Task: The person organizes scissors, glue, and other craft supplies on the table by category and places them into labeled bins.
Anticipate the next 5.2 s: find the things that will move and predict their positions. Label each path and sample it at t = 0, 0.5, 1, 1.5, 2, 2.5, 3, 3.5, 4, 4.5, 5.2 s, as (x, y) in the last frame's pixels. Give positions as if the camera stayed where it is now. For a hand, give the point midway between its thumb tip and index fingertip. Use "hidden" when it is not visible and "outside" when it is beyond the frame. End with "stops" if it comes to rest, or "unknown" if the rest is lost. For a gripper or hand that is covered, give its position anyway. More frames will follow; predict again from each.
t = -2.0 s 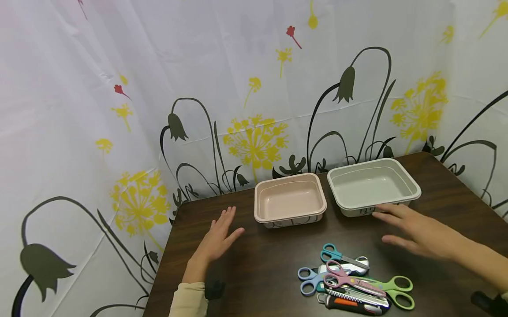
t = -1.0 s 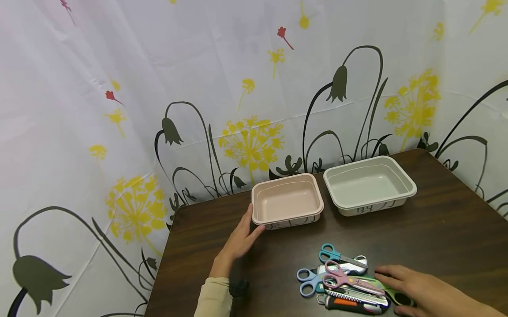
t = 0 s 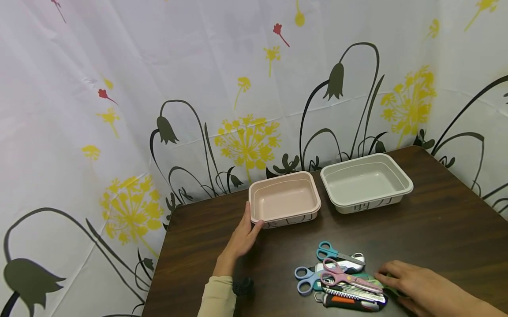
green scissors: (378, 284) (382, 284) (386, 268) (386, 222) (377, 200) (374, 196) (373, 192) (372, 188) stops
right hand: (367, 286) (373, 287) (380, 270) (379, 225) (373, 203) (369, 197) (369, 196) (370, 195) (362, 199) (346, 261) (339, 277)

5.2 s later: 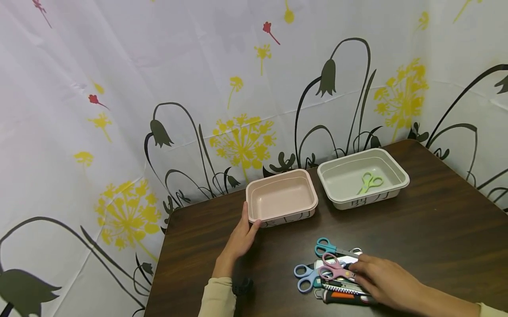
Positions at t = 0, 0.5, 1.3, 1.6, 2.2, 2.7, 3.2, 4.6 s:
pink scissors: (344, 272) (343, 272) (346, 276) (351, 264) (363, 195) (361, 184) (358, 191) (357, 191)
right hand: (338, 273) (337, 274) (343, 277) (346, 265) (362, 195) (361, 183) (360, 189) (333, 202)

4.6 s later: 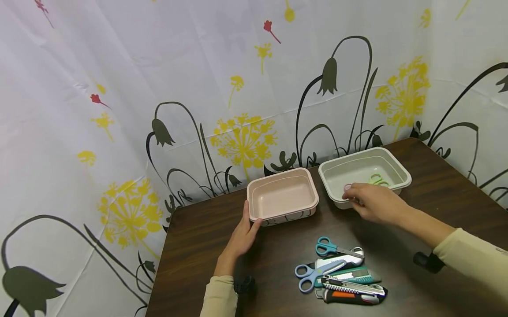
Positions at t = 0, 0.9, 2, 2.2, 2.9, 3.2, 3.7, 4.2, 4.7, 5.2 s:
light blue scissors: (315, 274) (315, 274) (318, 274) (317, 278) (323, 258) (334, 224) (358, 184) (357, 188) (358, 191) (358, 193)
right hand: (334, 201) (318, 267) (326, 270) (325, 273) (323, 252) (337, 221) (359, 186) (361, 186) stops

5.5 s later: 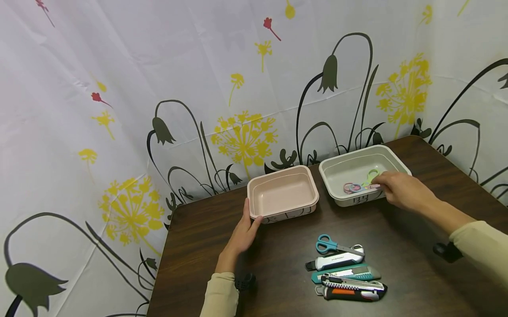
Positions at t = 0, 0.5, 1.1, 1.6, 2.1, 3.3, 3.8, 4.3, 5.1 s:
teal scissors: (334, 247) (334, 247) (334, 247) (334, 246) (334, 247) (343, 250) (350, 226) (363, 190) (362, 189)
right hand: (364, 185) (362, 183) (334, 227) (329, 245) (329, 246) (343, 250) (348, 224) (363, 190) (365, 188)

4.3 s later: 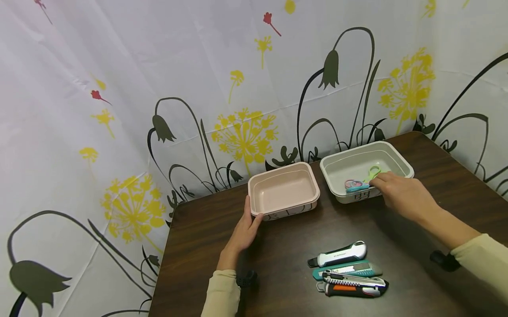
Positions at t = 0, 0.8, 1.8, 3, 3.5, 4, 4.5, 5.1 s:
silver utility knife with black ridges: (354, 280) (354, 280) (354, 280) (347, 279) (347, 279) (344, 273) (329, 245) (300, 203)
right hand: (364, 187) (366, 185) (370, 189) (335, 282) (337, 283) (334, 272) (318, 239) (293, 199)

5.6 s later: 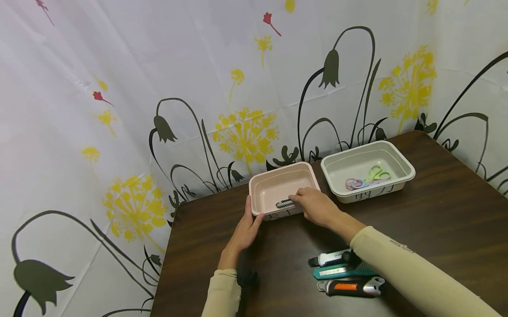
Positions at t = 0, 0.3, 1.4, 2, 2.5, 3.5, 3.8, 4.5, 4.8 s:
white and black utility knife: (333, 257) (333, 257) (333, 257) (338, 255) (338, 257) (338, 258) (339, 257) (322, 229) (309, 206)
right hand: (285, 199) (284, 203) (301, 216) (327, 247) (329, 249) (332, 254) (333, 254) (318, 224) (308, 202)

